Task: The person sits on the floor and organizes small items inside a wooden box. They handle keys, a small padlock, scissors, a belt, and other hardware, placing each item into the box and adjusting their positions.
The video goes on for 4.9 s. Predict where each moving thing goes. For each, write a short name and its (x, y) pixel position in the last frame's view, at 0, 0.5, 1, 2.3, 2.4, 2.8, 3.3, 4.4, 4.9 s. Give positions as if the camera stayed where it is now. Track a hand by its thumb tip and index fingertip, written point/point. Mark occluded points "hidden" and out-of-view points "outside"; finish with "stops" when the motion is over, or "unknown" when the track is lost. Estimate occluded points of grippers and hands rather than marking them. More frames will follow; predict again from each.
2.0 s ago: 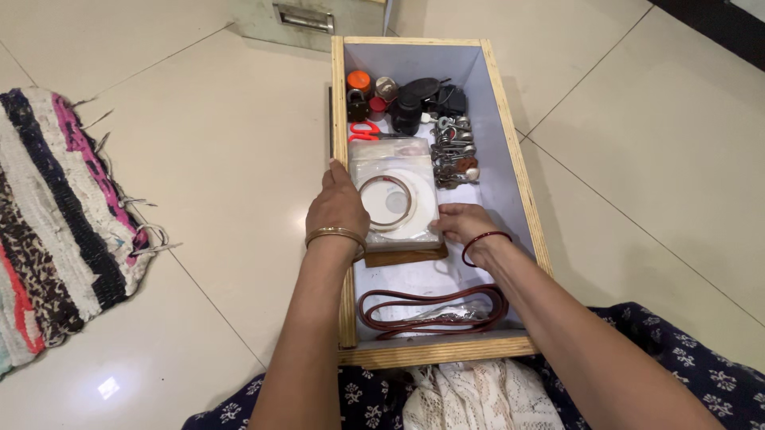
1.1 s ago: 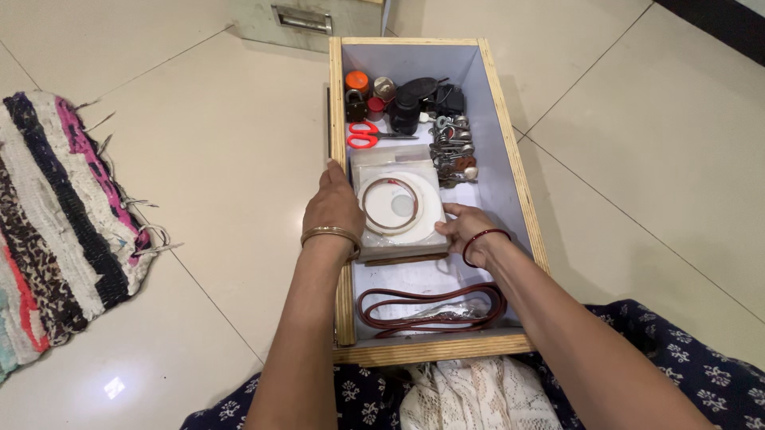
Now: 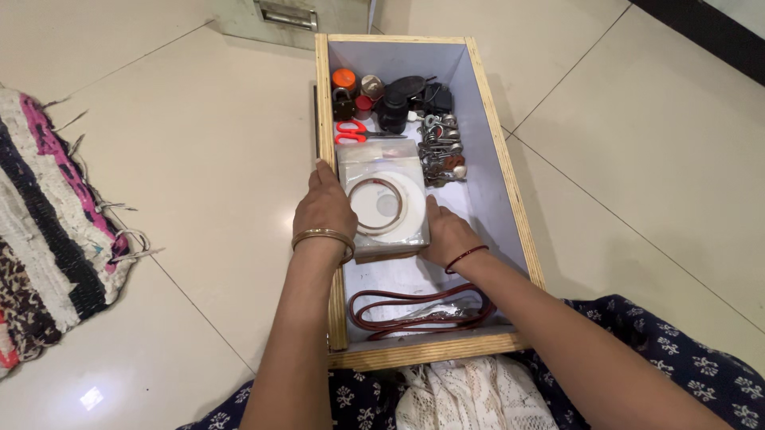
folded brown leather belt: (421, 311) (419, 310) (411, 307) (461, 257) (458, 259) (451, 258) (456, 256) (460, 248) (463, 246)
left hand: (334, 205)/(314, 160) (341, 201)/(312, 162) (341, 203)/(315, 161) (380, 204)/(382, 198) (408, 248)/(416, 242) (424, 267)/(424, 271) (440, 268)/(459, 230) (441, 258)/(449, 214) (410, 214)/(412, 185)
right hand: (421, 255)/(435, 195) (455, 313)/(447, 273) (442, 319)/(421, 284) (464, 264)/(475, 244) (462, 266)/(474, 244) (454, 269)/(470, 248) (452, 278)/(473, 233) (455, 268)/(457, 229) (452, 257)/(448, 242)

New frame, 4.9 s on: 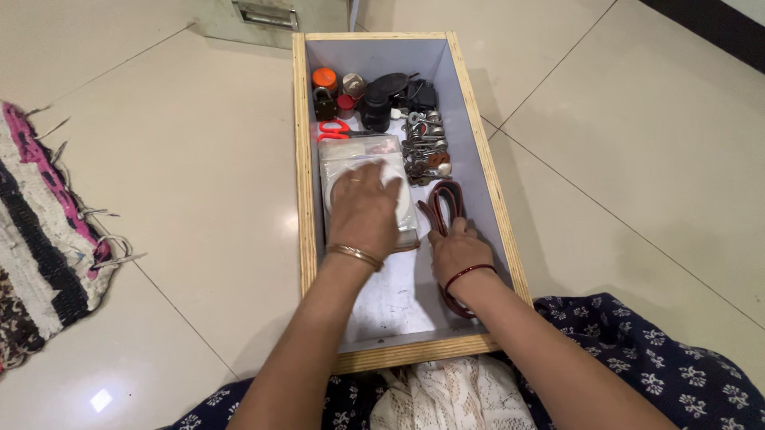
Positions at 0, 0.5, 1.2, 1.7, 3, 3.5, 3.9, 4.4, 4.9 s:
folded brown leather belt: (452, 242) (450, 239) (451, 232) (451, 227) (458, 209) stops
left hand: (393, 212)/(394, 183) (325, 212)/(296, 157) (323, 225)/(298, 158) (323, 217)/(301, 161) outside outside outside outside outside
right hand: (439, 254)/(436, 238) (445, 254)/(438, 234) (448, 252)/(436, 219) (440, 247)/(434, 216) outside outside outside outside outside

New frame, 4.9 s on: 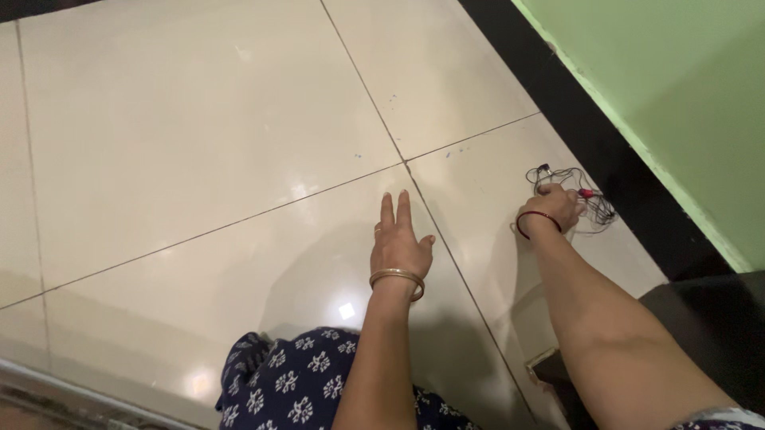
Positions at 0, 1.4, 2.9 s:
tangled black and red earphones: (575, 198) outside outside
left hand: (429, 241)/(400, 191) outside outside
right hand: (534, 201)/(539, 193) outside/(60, 425) outside

